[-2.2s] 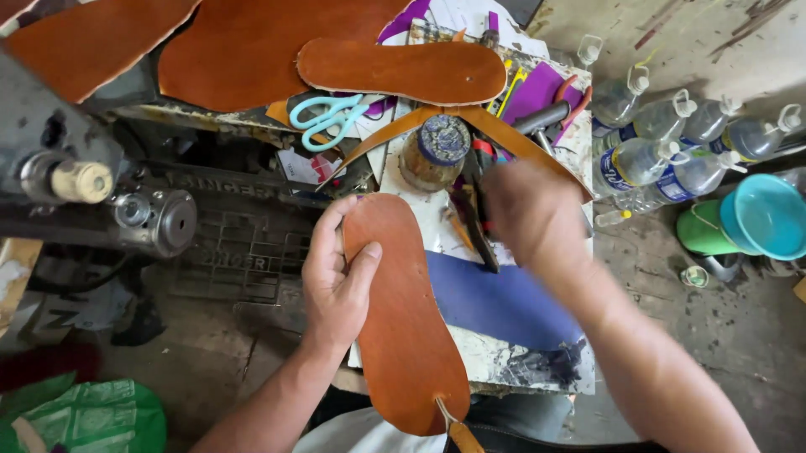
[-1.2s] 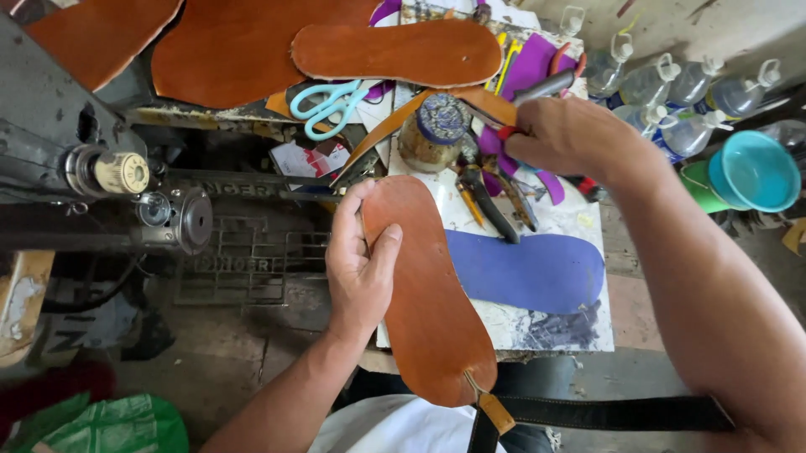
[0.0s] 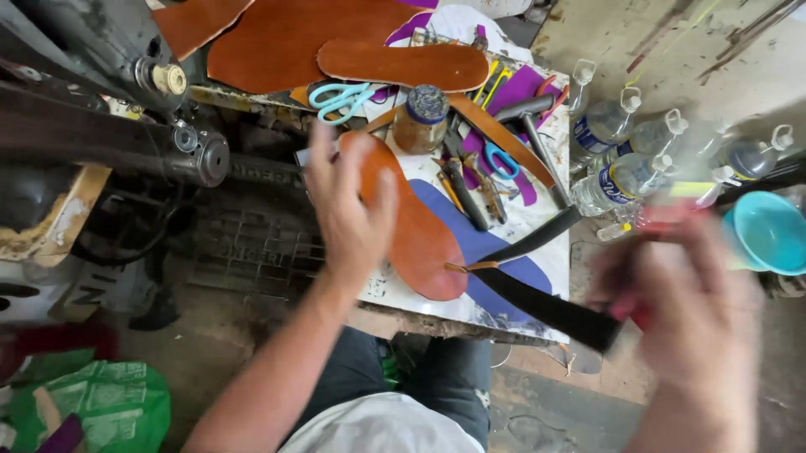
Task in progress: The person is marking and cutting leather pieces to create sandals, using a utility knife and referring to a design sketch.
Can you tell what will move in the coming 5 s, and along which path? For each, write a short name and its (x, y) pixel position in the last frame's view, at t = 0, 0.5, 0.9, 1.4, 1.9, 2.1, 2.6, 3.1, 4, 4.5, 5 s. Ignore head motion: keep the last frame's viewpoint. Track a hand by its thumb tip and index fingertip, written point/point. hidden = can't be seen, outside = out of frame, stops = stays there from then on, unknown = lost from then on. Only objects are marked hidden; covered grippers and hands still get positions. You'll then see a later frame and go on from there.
red and black utility knife: (655, 239) (565, 106) (502, 97) (389, 157) (318, 235) (330, 264) (388, 318) (407, 326) (329, 347) (248, 321) (254, 318)
worn black-handled pliers: (471, 186) (471, 186) (496, 185) (536, 183) (593, 179) (592, 270) (478, 314) (482, 317) (431, 93) (310, 71) (316, 68)
left hand: (385, 169)/(368, 139) (493, 111)/(479, 61) (524, 123)/(530, 111) (390, 172)/(402, 194) (319, 260)/(350, 205) (334, 307)/(361, 233) (379, 356)/(415, 292) (404, 361)/(438, 298) (321, 381)/(365, 340) (247, 349)/(275, 301) (253, 342)/(283, 299)
right hand: (648, 254)/(638, 233) (491, 132)/(494, 106) (589, 81)/(574, 67) (447, 194)/(474, 189) (589, 227)/(613, 239) (629, 293)/(609, 315) (481, 357)/(469, 345) (483, 354)/(494, 376) (440, 116)/(497, 135) (330, 70)/(353, 61) (325, 70)/(339, 49)

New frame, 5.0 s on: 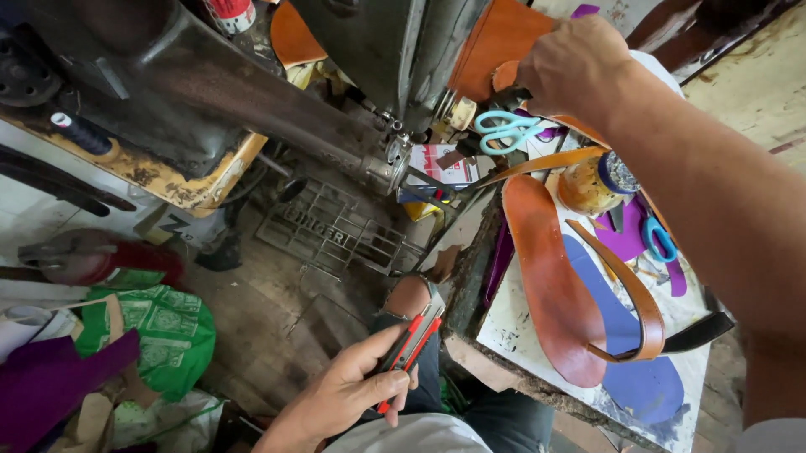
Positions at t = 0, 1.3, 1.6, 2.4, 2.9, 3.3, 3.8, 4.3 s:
brown leather sandal with straps: (552, 283) (552, 283) (552, 283) (552, 283) (552, 283) (552, 283) (566, 283) (605, 325)
red and black utility knife: (411, 345) (440, 357) (497, 351) (533, 372) (554, 380) (643, 450) outside outside
worn black-handled pliers: (511, 97) (638, 116) (730, 245) (747, 200) (676, 295) stops
glue jar with blue lid: (597, 182) (597, 182) (634, 188) (614, 174) stops
left hand: (409, 372)/(429, 326) (444, 378)/(462, 333) (496, 383)/(521, 338) (534, 404)/(545, 361) (547, 422)/(555, 367) outside/(648, 452) (567, 280)/(531, 224) (569, 362)/(576, 303)
right hand: (521, 102)/(537, 82) (646, 136)/(659, 131) (712, 264)/(761, 312) (737, 233)/(721, 252) (759, 347)/(753, 350) outside/(587, 450) outside outside

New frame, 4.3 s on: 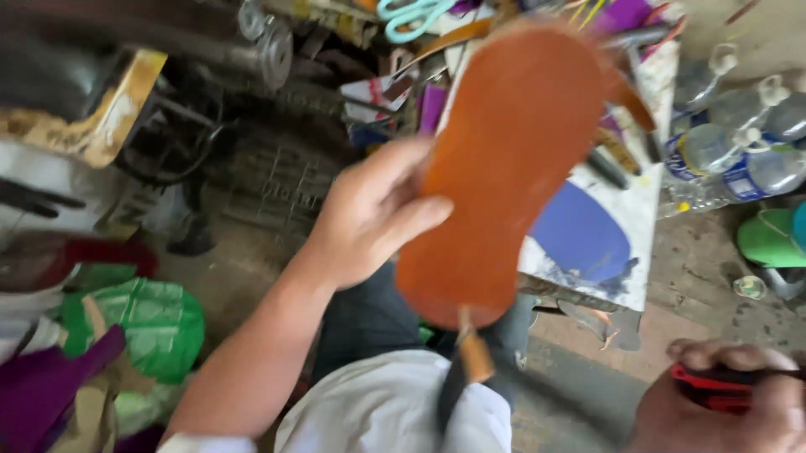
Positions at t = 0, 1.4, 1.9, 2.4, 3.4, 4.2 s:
brown leather sandal with straps: (501, 176) (438, 279) (369, 243) (365, 275) (413, 253) (433, 218)
red and black utility knife: (737, 388) (532, 300) (535, 292) (455, 314) (666, 394) hidden
left hand: (444, 203)/(451, 146) (411, 254)/(436, 244) (332, 185)/(356, 196) (329, 252)/(370, 233) (404, 252)/(392, 248) (434, 215)/(421, 204)
right hand: (775, 380)/(729, 369) (472, 313)/(481, 302) (469, 302)/(477, 294) (416, 327)/(429, 314) (633, 358)/(645, 376) (592, 310)/(589, 308)

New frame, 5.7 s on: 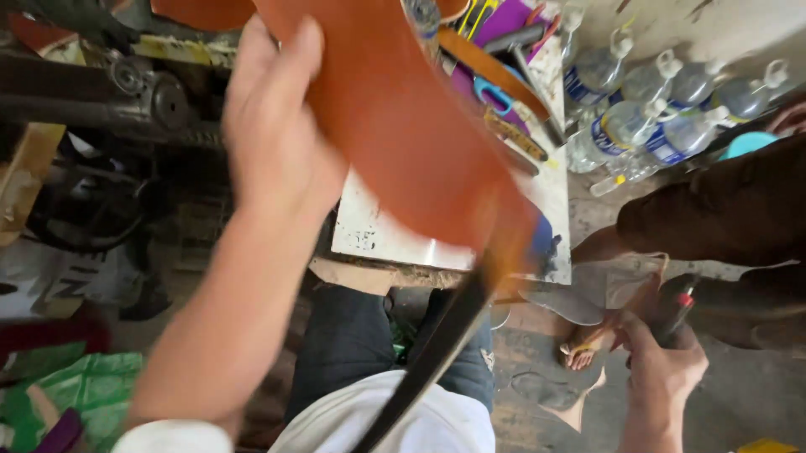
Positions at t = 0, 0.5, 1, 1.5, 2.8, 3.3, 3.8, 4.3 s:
brown leather sandal with straps: (397, 126) (389, 93) (404, 113) stops
red and black utility knife: (675, 312) (742, 287) (617, 209) (582, 200) (563, 279) (482, 330) (457, 330) (430, 325)
tapered tan leather scrap: hidden (621, 300) (483, 167) (461, 210) (397, 298) (395, 281) stops
curled brown leather scrap: hidden (699, 226) (532, 244) hidden (538, 130) stops
thin leather offcut: hidden hidden hidden hidden (421, 250) (442, 250) (443, 263) (445, 259)
left hand: (310, 33)/(306, 12) (311, 102)/(225, 74) (468, 191)/(481, 173) (437, 227)/(446, 231) (382, 320)/(390, 329) (382, 298)/(389, 314) (375, 300)/(380, 314) (382, 288)/(382, 299)
right hand: (620, 314)/(637, 312) (660, 289)/(673, 325) (549, 206)/(554, 206) (517, 210)/(532, 201) (550, 307)/(554, 275) (483, 346)/(484, 356) (455, 352)/(454, 341) (432, 345)/(441, 326)

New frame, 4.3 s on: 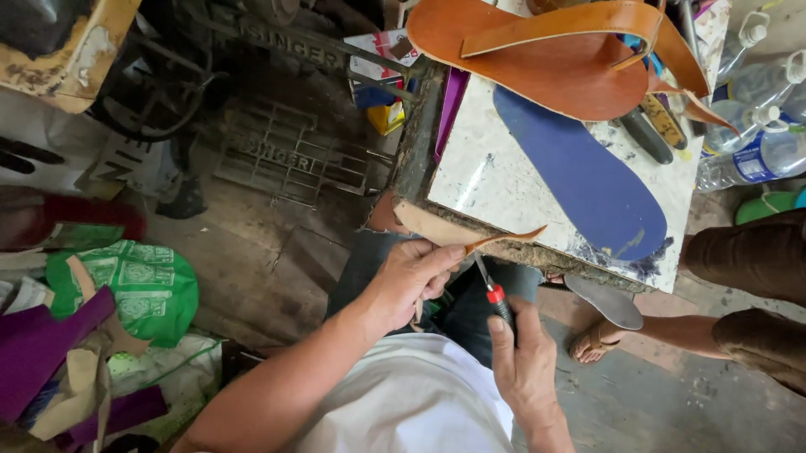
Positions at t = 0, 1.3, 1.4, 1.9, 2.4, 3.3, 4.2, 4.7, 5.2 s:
red and black utility knife: (496, 299) (610, 378) outside outside outside (511, 267) (478, 294) (479, 294) (481, 285)
tapered tan leather scrap: (476, 247) (701, 286) outside hidden outside (408, 283) (387, 264) stops
thin leather offcut: (526, 235) hidden hidden (544, 238) stops
left hand: (460, 252)/(457, 263) (712, 300)/(709, 307) outside outside outside (487, 285)/(480, 308) (451, 245)/(451, 258) (454, 241)/(459, 259) (455, 241)/(458, 258)
right hand: (498, 321)/(505, 302) (557, 357)/(580, 354) (604, 413)/(606, 412) outside (646, 434)/(667, 440) (486, 293)/(494, 293) (476, 312)/(476, 300) (480, 308)/(482, 320) (481, 302)/(486, 296)

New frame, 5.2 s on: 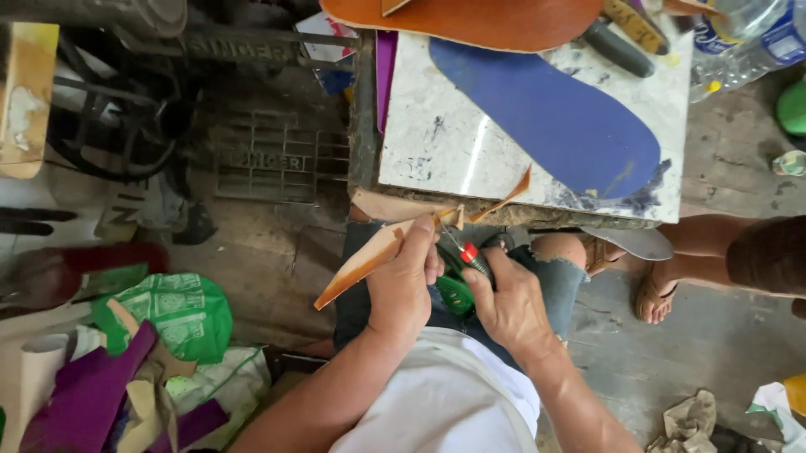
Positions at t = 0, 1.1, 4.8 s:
red and black utility knife: (470, 255) (673, 278) outside
tapered tan leather scrap: (368, 260) (546, 216) outside
left hand: (429, 219)/(436, 235) (515, 97)/(537, 139) unknown
right hand: (471, 273)/(479, 265) (589, 277)/(584, 278) (805, 312)/(805, 323)

